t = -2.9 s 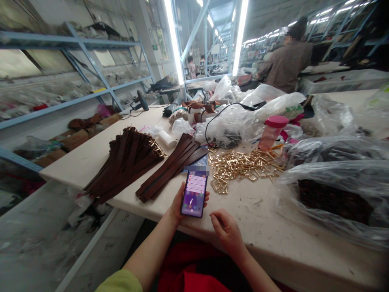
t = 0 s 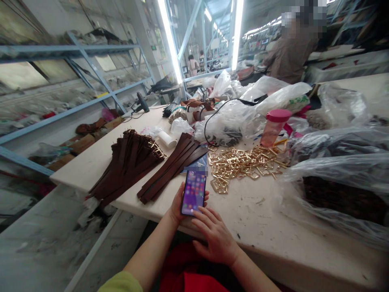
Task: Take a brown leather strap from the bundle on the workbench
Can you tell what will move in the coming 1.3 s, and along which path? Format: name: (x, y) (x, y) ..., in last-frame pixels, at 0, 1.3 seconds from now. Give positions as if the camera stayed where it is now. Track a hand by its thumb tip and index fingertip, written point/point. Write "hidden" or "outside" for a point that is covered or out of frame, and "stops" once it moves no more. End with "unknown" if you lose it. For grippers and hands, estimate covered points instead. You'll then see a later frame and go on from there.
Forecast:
right hand: (199, 242)/(191, 223) (199, 233)/(197, 210)

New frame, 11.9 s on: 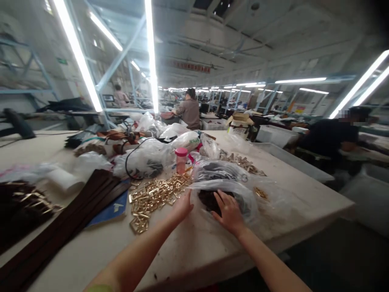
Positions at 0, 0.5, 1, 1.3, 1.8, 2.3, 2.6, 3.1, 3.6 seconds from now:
brown leather strap: hidden (46, 236) (34, 246) (91, 244) (82, 264) (92, 266) (92, 272) outside outside
left hand: (195, 206)/(194, 189) (84, 215)/(82, 213) (69, 216)/(73, 216) (80, 251)/(96, 236) (39, 272)/(66, 247) outside/(13, 269) (128, 275)/(130, 249) (129, 273)/(130, 257) (133, 264)/(135, 250)
right hand: (216, 209)/(216, 194) (199, 225)/(200, 210) (162, 270)/(154, 261) (154, 246)/(159, 235) (156, 240)/(161, 237) (164, 240)/(168, 237) (150, 255)/(155, 252) (162, 226)/(163, 223) (211, 208)/(211, 205)

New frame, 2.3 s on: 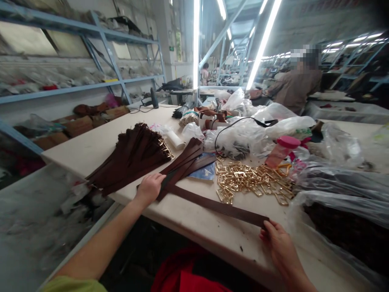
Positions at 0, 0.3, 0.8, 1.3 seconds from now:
brown leather strap: (204, 202) (205, 206) (189, 213) (189, 210)
left hand: (162, 183)/(168, 178) (233, 228)/(232, 209) (228, 225)/(227, 213) (230, 220)/(229, 210)
right hand: (263, 221)/(263, 221) (258, 228)/(256, 227) (263, 208)/(261, 205) (351, 230)/(345, 226)

